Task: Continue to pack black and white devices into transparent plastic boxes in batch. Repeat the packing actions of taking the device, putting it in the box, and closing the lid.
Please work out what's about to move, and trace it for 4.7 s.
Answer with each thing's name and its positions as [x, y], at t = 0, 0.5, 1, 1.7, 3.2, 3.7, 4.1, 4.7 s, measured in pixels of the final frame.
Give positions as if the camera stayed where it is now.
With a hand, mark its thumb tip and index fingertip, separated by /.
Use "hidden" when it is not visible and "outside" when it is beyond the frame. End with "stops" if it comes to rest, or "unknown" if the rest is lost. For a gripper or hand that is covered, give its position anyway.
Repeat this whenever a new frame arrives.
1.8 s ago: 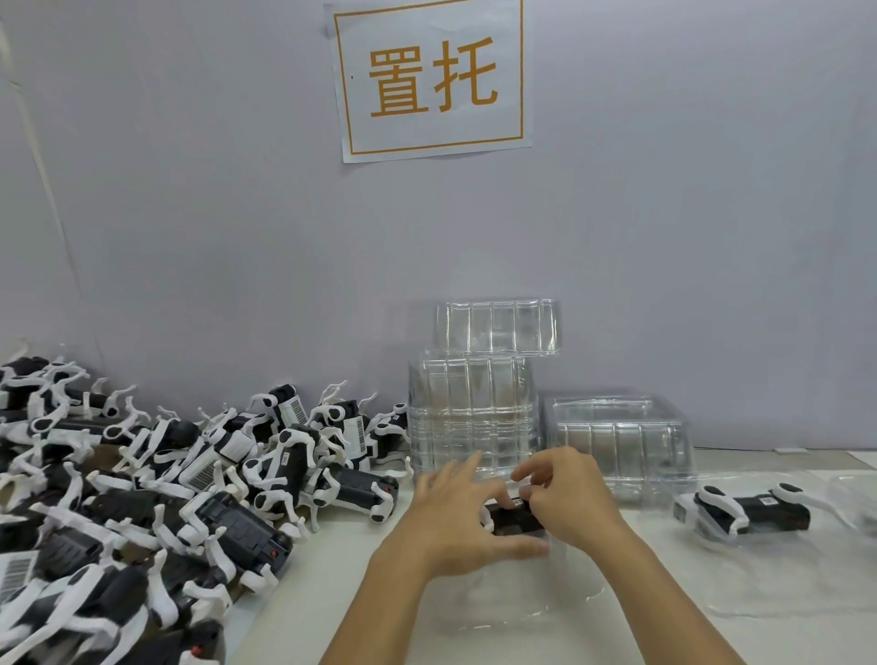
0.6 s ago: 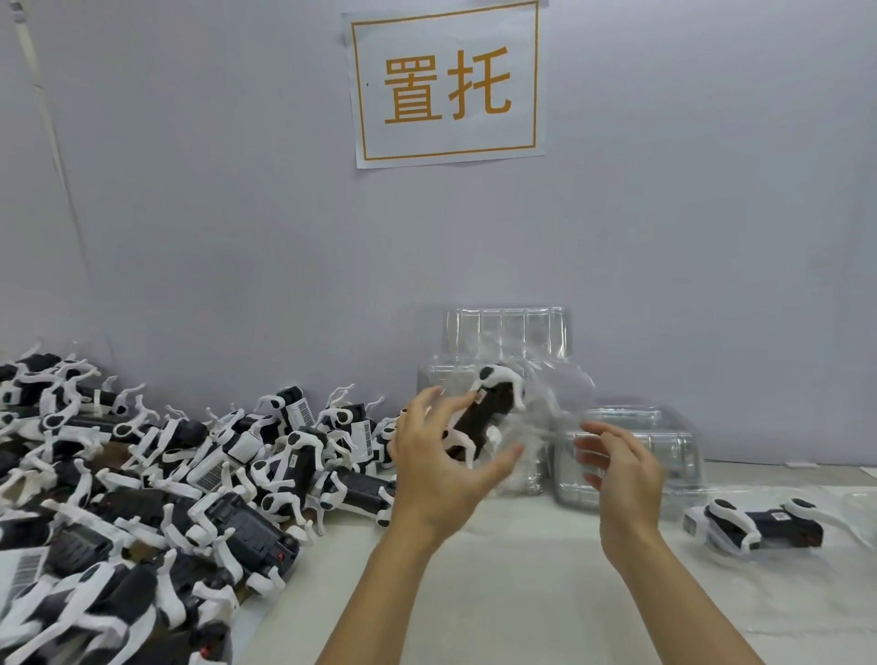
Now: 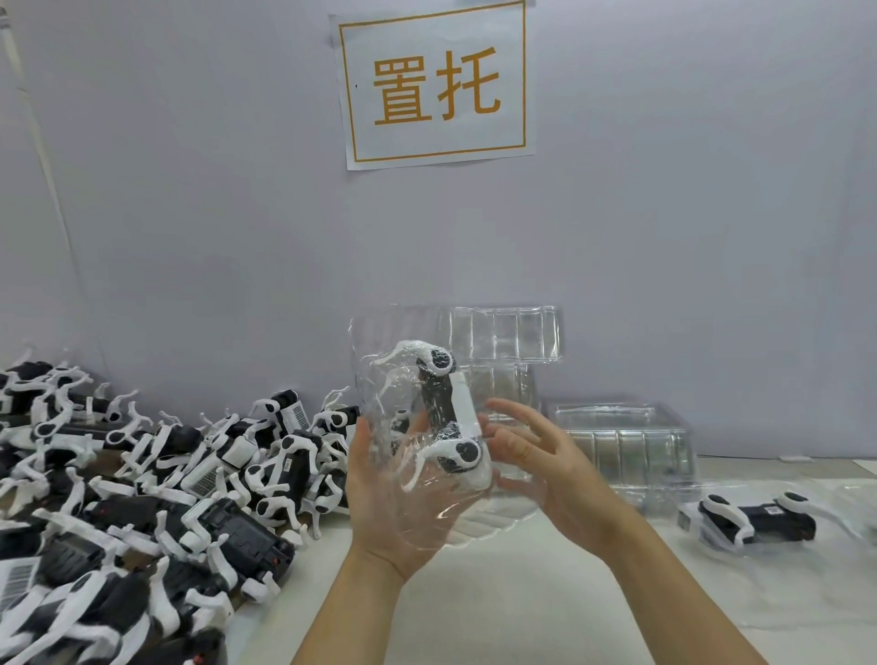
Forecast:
black and white robot dog toy: [445, 411] [453, 411] [469, 408] [518, 536] [780, 522] stops
clear plastic tray: [432, 432] [443, 436] [459, 432] [526, 581] [776, 560] stops
nested clear plastic trays: [504, 335] [504, 335] [504, 335] [504, 335] [504, 335] [504, 335] [504, 335] [478, 332]
left hand: [369, 412]/[428, 410] [389, 407]/[456, 408] [427, 402]/[458, 405] [474, 467]/[460, 469] [456, 510]/[475, 510] [451, 507]/[474, 506] [454, 507]/[476, 507] [462, 508]/[483, 510]
right hand: [489, 436]/[481, 403] [488, 444]/[481, 410] [510, 439]/[511, 411] [515, 498]/[498, 472] [644, 505]/[611, 475] [645, 464]/[616, 457] [654, 502]/[666, 491] [489, 342]/[504, 288]

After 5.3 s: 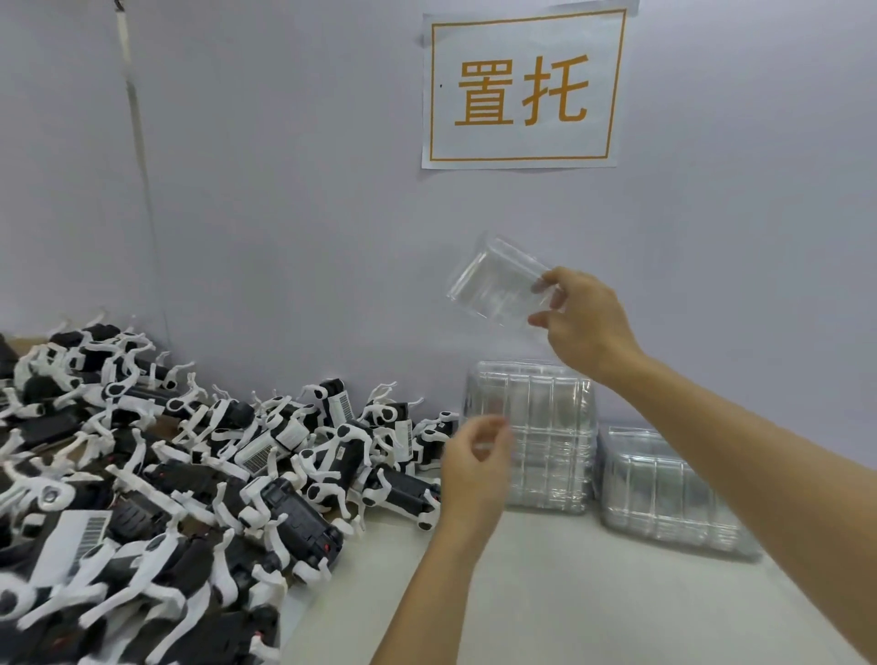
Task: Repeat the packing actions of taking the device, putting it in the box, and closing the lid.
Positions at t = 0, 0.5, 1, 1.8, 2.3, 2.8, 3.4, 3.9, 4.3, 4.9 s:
black and white robot dog toy: [406, 494] [406, 494] [406, 494] [406, 494] [406, 494] [406, 494] [441, 495] [547, 430] [598, 428] [530, 438]
clear plastic tray: hidden hidden [560, 444] [536, 453] [534, 458] [555, 567] [593, 614] stops
nested clear plastic trays: [502, 284] [512, 371] [525, 372] [339, 400] stops
left hand: [509, 427]/[512, 419] [509, 398]/[521, 402] [485, 406]/[500, 412] [453, 406]/[474, 429] [504, 461]/[482, 436] [493, 456]/[499, 488] [443, 485]/[450, 484] [531, 408]/[547, 413] [599, 467]/[610, 459] [494, 417]/[484, 412]
right hand: [536, 316]/[532, 294] [530, 407]/[540, 376] [580, 398]/[587, 371] [564, 491]/[563, 465] [561, 442]/[557, 436] [644, 538]/[591, 497] [613, 533]/[574, 496] [569, 424]/[534, 448] [597, 426]/[583, 425] [604, 467]/[570, 409]

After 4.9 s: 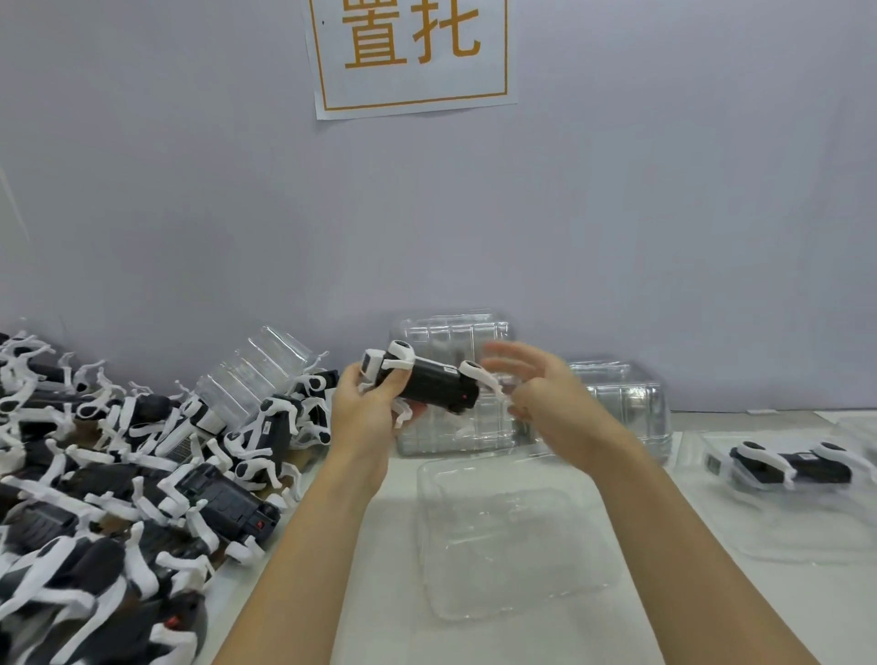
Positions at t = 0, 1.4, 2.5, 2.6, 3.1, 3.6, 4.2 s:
black and white robot dog toy: [429, 383] [454, 448] [458, 477] [457, 479] [452, 484] [445, 493] [473, 487]
clear plastic tray: [514, 535] [481, 535] [474, 529] [473, 529] [472, 531] [469, 532] [478, 528]
left hand: [407, 369]/[399, 366] [422, 465]/[437, 453] [426, 466]/[427, 451] [427, 469]/[426, 452] [426, 481]/[428, 454] [419, 485]/[433, 455] [424, 479]/[431, 453]
right hand: [513, 401]/[478, 350] [457, 463]/[445, 439] [456, 489]/[447, 456] [458, 489]/[447, 454] [459, 482]/[442, 454] [411, 493]/[414, 465] [439, 467]/[432, 443]

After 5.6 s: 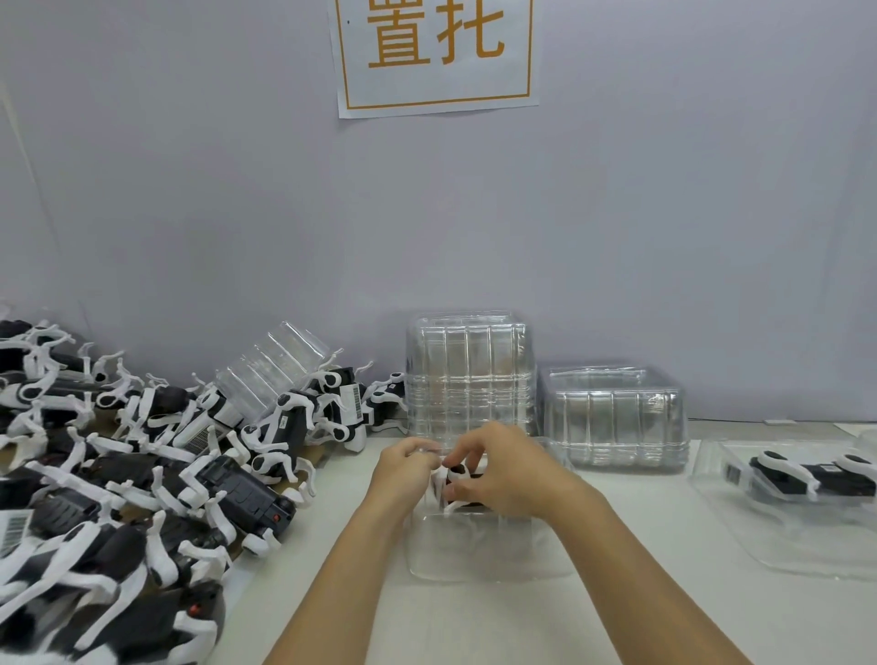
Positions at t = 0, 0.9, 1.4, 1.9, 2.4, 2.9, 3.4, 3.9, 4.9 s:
black and white robot dog toy: [469, 490] [492, 486] [506, 484] [506, 480] [495, 422] [495, 405] [440, 384] [423, 383] [502, 475]
clear plastic tray: [486, 531] [502, 526] [509, 526] [506, 523] [512, 432] [509, 401] [449, 382] [434, 377] [516, 508]
left hand: [436, 465]/[446, 453] [437, 465]/[446, 452] [529, 493]/[511, 458] [525, 520]/[507, 459] [518, 490]/[504, 409] [521, 460]/[493, 391] [402, 378]/[441, 389] [375, 384]/[428, 390] [537, 519]/[510, 443]
right hand: [434, 489]/[440, 465] [517, 468]/[516, 463] [512, 441]/[505, 445] [525, 417]/[515, 407] [521, 407]/[533, 361] [565, 368]/[561, 344] [461, 399]/[465, 370] [447, 414]/[444, 382] [517, 435]/[514, 406]

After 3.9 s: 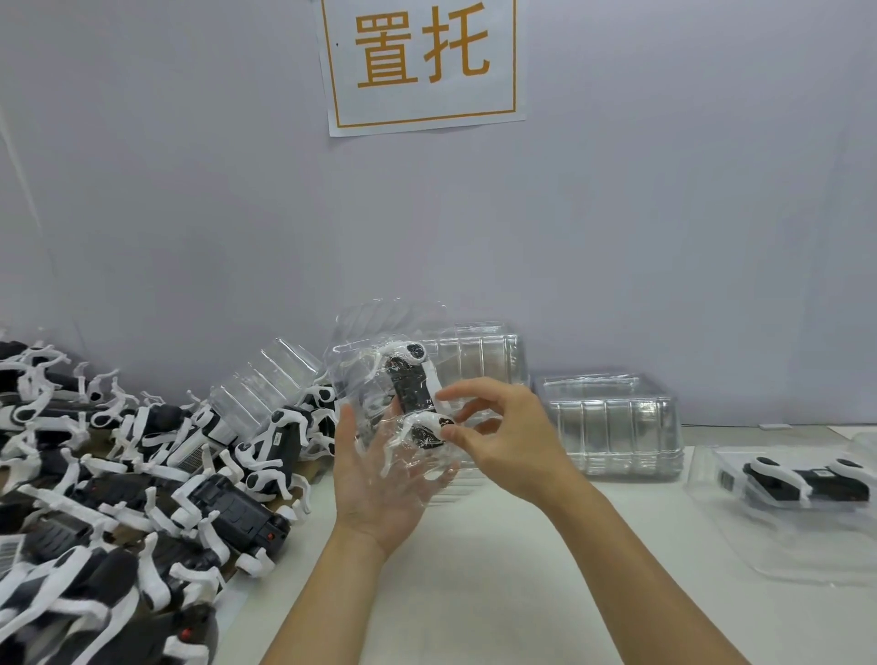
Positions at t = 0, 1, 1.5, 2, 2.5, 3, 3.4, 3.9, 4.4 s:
black and white robot dog toy: [414, 398] [497, 487] [529, 491] [762, 484] stops
clear plastic tray: [404, 404] [502, 525] [539, 524] [774, 515] stops
nested clear plastic trays: [267, 387] [267, 387] [267, 387] [267, 387] [267, 387] [267, 387] [279, 382] [276, 367] [297, 333]
left hand: [365, 400]/[420, 403] [530, 533]/[503, 455] [435, 455]/[449, 477] [409, 465]/[418, 463] [363, 429]/[377, 415] [302, 408]/[233, 365] [305, 422]/[253, 386] [308, 382]/[251, 347] [329, 350]/[266, 323]
right hand: [439, 428]/[435, 396] [510, 447]/[507, 418] [509, 446]/[485, 405] [436, 471]/[434, 418] [535, 451]/[532, 429] [605, 427]/[591, 425] [585, 424]/[572, 420] [573, 423]/[559, 417] [550, 420]/[532, 413]

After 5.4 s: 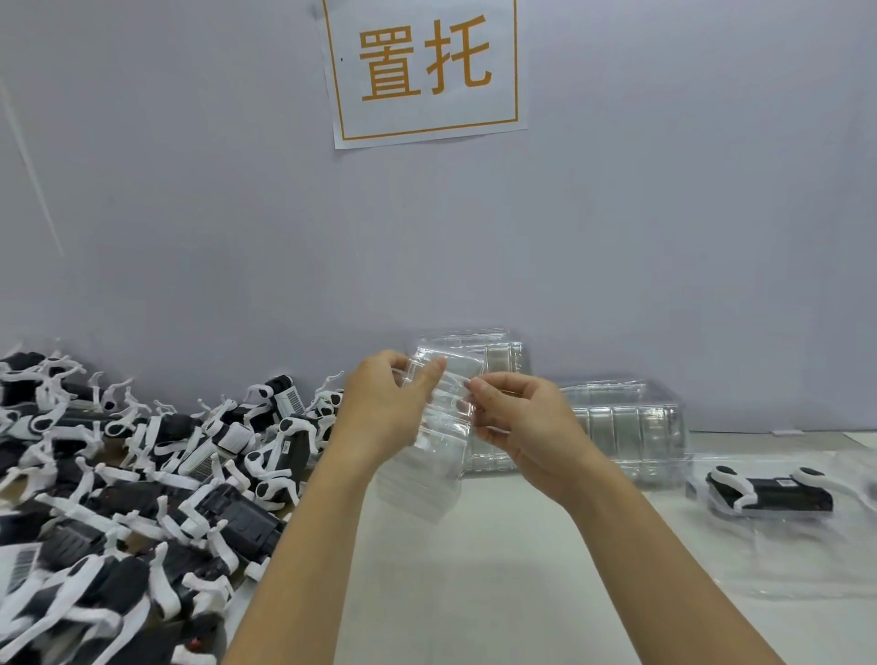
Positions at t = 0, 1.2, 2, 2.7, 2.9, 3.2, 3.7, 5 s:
nested clear plastic trays: [432, 425] [379, 354] [536, 344] [627, 390] [617, 396] [613, 387] stops
clear plastic tray: hidden [509, 525] [514, 550] [519, 553] [520, 553] [522, 549] [500, 551] [500, 551]
black and white robot dog toy: [293, 457] [293, 457] [293, 457] [293, 457] [293, 457] [293, 457] [284, 451] [530, 418]
left hand: [441, 350]/[415, 358] [386, 344]/[385, 317] [451, 398]/[469, 366] [442, 477]/[446, 484] [443, 476]/[446, 481] [442, 456]/[441, 465] [336, 420]/[332, 419] [517, 462]/[516, 445]
right hand: [467, 382]/[462, 387] [585, 477]/[567, 482] [522, 358]/[505, 361] [625, 404]/[616, 417] [611, 414]/[596, 426] [531, 437]/[527, 437] [515, 459]/[506, 451] [504, 414]/[491, 423]

